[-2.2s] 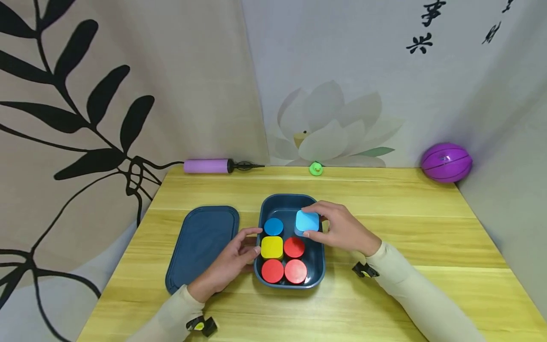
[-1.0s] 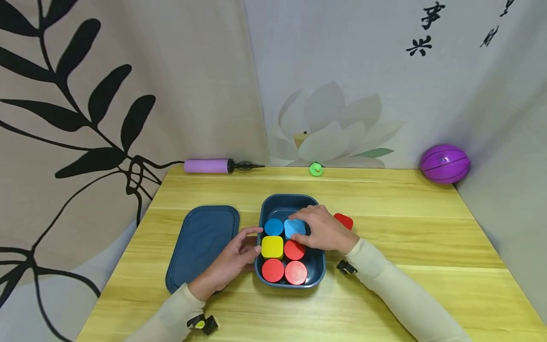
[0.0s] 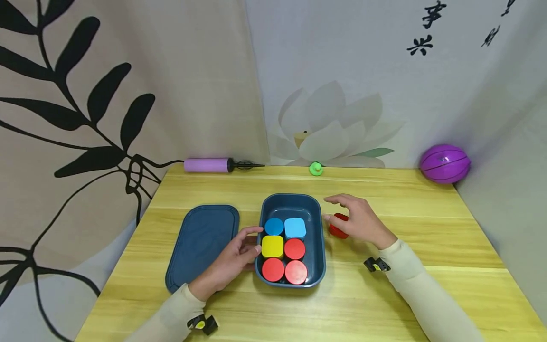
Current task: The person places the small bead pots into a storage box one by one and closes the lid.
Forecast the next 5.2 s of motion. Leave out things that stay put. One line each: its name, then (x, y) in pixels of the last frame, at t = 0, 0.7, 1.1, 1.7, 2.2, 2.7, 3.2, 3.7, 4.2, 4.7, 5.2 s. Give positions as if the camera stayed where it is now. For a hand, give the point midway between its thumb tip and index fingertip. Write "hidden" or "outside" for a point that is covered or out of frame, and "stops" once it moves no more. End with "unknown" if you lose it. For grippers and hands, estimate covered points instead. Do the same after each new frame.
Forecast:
red square bead pot: (339, 226) (341, 225) (341, 225) (339, 211) (323, 200) (295, 199) (282, 204) (279, 207) stops
right hand: (319, 209) (333, 221) (334, 224) (333, 209) (316, 199) (289, 198) (276, 205) (274, 209) (274, 211) (280, 208) (256, 222)

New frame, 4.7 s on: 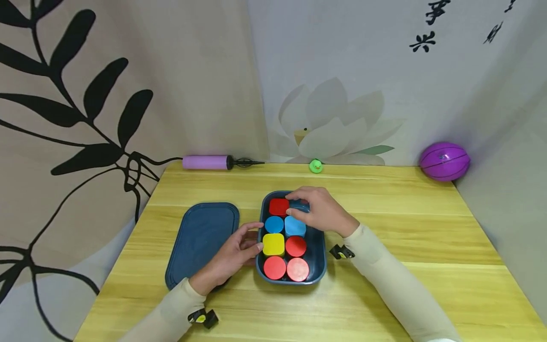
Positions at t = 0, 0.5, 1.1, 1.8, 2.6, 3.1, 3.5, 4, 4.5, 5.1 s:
dark blue storage box lid: (203, 244) (203, 244) (203, 244) (202, 247) (198, 244) (203, 234) (216, 228) (243, 229) (265, 212) (278, 186)
left hand: (259, 235) (244, 236) (193, 236) (173, 240) (165, 241) (167, 236) (178, 233) (202, 231) (224, 219) (238, 202)
right hand: (281, 207) (257, 220) (220, 229) (217, 238) (217, 237) (231, 227) (247, 221) (275, 204) (295, 186) (312, 177)

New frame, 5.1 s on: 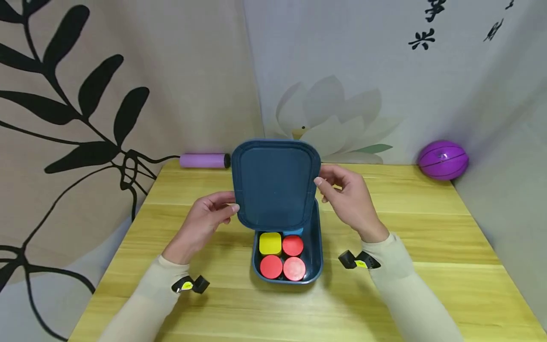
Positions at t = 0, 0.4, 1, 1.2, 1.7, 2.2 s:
dark blue storage box lid: (275, 185) (280, 187) (283, 210) (285, 216) (288, 230) (288, 235)
left hand: (235, 201) (237, 193) (241, 195) (244, 200) (251, 213) (253, 219)
right hand: (309, 176) (313, 185) (314, 210) (312, 216) (313, 224) (313, 231)

